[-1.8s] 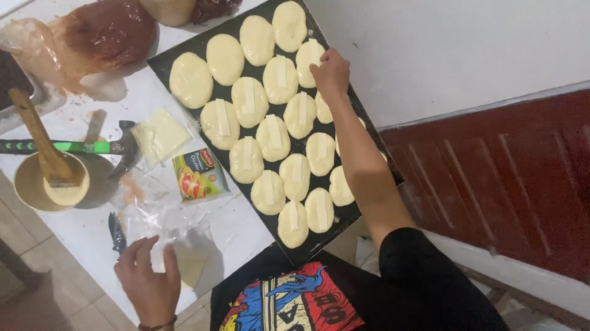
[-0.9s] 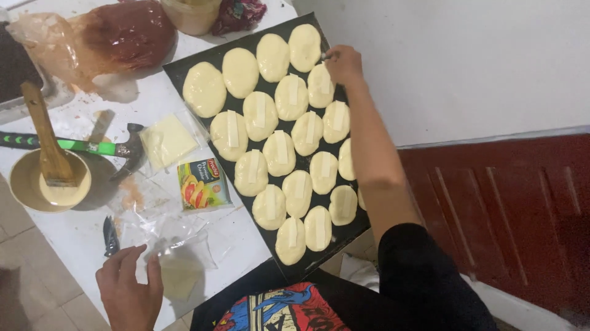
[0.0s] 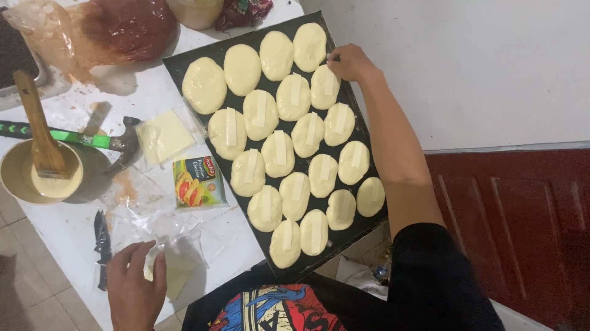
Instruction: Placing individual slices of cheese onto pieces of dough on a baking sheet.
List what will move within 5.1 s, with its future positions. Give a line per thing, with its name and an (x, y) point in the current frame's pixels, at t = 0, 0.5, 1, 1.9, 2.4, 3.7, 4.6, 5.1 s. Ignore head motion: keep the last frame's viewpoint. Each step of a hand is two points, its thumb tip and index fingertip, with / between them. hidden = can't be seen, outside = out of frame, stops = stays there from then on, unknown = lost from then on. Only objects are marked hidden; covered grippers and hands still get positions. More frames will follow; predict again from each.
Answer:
pre-cut cheese slice: (164, 136) (164, 136) (164, 136) (164, 136) (164, 136) (151, 161) (149, 192) (139, 211)
clear plastic cheese wrapper: (170, 134) (170, 134) (170, 134) (170, 134) (170, 134) (161, 158) (158, 190) (146, 210)
left hand: (160, 254)/(153, 243) (159, 262)/(151, 250) (163, 262)/(156, 247) (138, 271)/(131, 259) (106, 288)/(90, 274) (130, 194)/(127, 189) (107, 215)/(103, 218) (125, 222)/(116, 227)
right hand: (330, 61)/(330, 66) (333, 65)/(335, 70) (340, 67)/(336, 55) (333, 75)/(334, 78) (165, 133)/(164, 111) (169, 144)/(174, 152) (179, 167)/(182, 174) (122, 253)/(142, 204)

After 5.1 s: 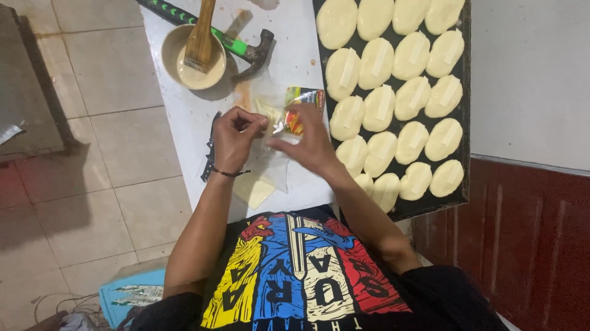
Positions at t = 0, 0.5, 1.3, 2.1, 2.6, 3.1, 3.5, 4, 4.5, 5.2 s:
pre-cut cheese slice: (274, 117) (260, 118) (295, 109) (316, 141) (351, 133) (413, 152) (399, 164) (399, 167) (398, 168) (400, 159)
clear plastic cheese wrapper: (279, 118) (267, 119) (299, 112) (323, 144) (358, 135) (420, 153) (406, 163) (406, 165) (405, 167) (408, 157)
partial cheese slice on plastic: (265, 116) (251, 123) (245, 125) stops
thin cheese strip: hidden hidden hidden hidden (314, 132) (346, 34) (358, 21) (361, 18) (360, 10) (347, 17)
left hand: (268, 120)/(259, 123) (232, 125)/(226, 127) (221, 135)/(215, 132) (310, 131)/(302, 117) (314, 127)/(315, 111) (351, 31)/(357, 24) (360, 22)/(367, 17) (362, 20)/(370, 16) (359, 9)/outside outside
right hand: (265, 145)/(284, 109) (274, 120)/(271, 118) (329, 102)/(322, 109) (342, 138)/(335, 144) (392, 138)/(383, 147) (458, 172)/(451, 174) (444, 185)/(442, 180) (445, 187)/(442, 183) (444, 186)/(438, 187) (449, 173)/(445, 173)

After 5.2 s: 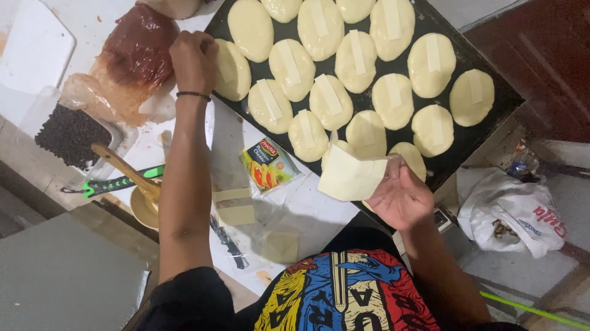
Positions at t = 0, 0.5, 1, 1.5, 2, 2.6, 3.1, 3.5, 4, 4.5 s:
pre-cut cheese slice: (351, 175) (285, 168) (276, 266) (269, 239) (287, 224) (338, 153) (411, 125) (408, 122) stops
clear plastic cheese wrapper: (356, 170) (288, 164) (281, 250) (283, 224) (310, 209) (320, 157) (437, 119) (433, 116) stops
thin cheese strip: hidden hidden hidden hidden hidden (237, 134) (245, 30) (252, 27) (248, 25) (246, 15)
left hand: (212, 46)/(213, 44) (238, 194)/(274, 179) (261, 299)/(270, 251) (247, 291)/(224, 282) (292, 261)/(265, 256) (227, 147)/(227, 143) (250, 24)/(250, 30) (248, 25)/(243, 32) (241, 20)/(238, 26) (240, 4)/(234, 13)
right hand: (402, 171)/(393, 179) (263, 258)/(268, 228) (289, 245)/(264, 242) (291, 215)/(269, 216) (298, 233)/(296, 189) (344, 172)/(352, 126) (446, 117)/(416, 102) (444, 115)/(412, 102) stops

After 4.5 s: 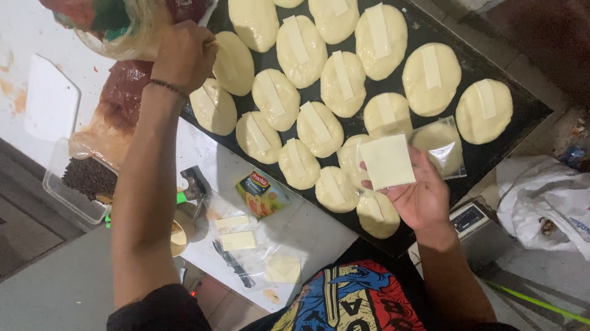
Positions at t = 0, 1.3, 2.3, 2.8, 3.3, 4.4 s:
pre-cut cheese slice: (387, 162) (341, 191) (429, 167) (423, 166) (427, 165) (376, 166)
clear plastic cheese wrapper: (415, 154) (365, 184) (458, 165) (450, 164) (455, 161) (399, 151)
thin cheese strip: (219, 53) (229, 62) stops
thin cheese strip: hidden hidden (258, 15) outside (250, 10) (254, 13)
left hand: (209, 46)/(204, 56) (327, 227)/(329, 221) (241, 23)/(258, 11) outside outside (378, 199)/(383, 195)
right hand: (425, 154)/(393, 142) (348, 208)/(354, 204) (448, 174)/(429, 141) (440, 171)/(426, 142) (445, 170)/(423, 146) (405, 175)/(374, 160)

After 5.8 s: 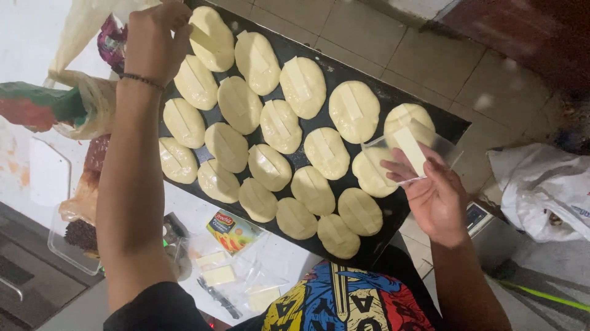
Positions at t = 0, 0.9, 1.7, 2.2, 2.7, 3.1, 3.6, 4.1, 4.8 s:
pre-cut cheese slice: (411, 152) (400, 156) (355, 161) hidden hidden hidden outside outside (276, 301)
clear plastic cheese wrapper: (410, 153) (399, 158) (356, 157) (291, 242) (247, 299) (239, 301) (250, 274) stops
thin cheese strip: (200, 31) (204, 36) (198, 54) hidden hidden hidden hidden hidden hidden
left hand: (185, 24)/(189, 18) (187, 1)/outside (240, 146)/(236, 128) (260, 299)/(248, 290) outside outside outside outside (272, 326)/(265, 311)
right hand: (427, 165)/(415, 143) (414, 167)/(401, 147) (353, 194)/(365, 155) (264, 308)/(233, 259) outside/(212, 311) outside/(205, 312) (245, 296)/(221, 273) outside (277, 323)/(274, 318)

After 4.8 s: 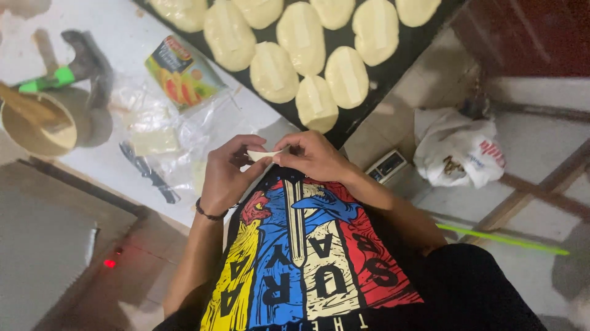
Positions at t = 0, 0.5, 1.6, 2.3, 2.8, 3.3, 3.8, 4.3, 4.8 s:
pre-cut cheese slice: (263, 154) (310, 151) (321, 134) (312, 113) stops
small torn cheese piece: hidden hidden (349, 149) (365, 153) (363, 153) (385, 114) outside outside outside
left hand: (270, 161)/(264, 142) (328, 155)/(331, 140) (345, 141)/(349, 124) (334, 125)/(338, 120) (335, 120)/(336, 121) (379, 115)/(387, 109) outside/(452, 2) outside outside
right hand: (277, 158)/(271, 155) (335, 152)/(326, 156) (351, 148)/(345, 147) (364, 154)/(358, 144) (365, 158)/(360, 142) (383, 123)/(385, 98) (455, 80)/(457, 67) (449, 90)/(452, 78) (451, 90)/(452, 78)

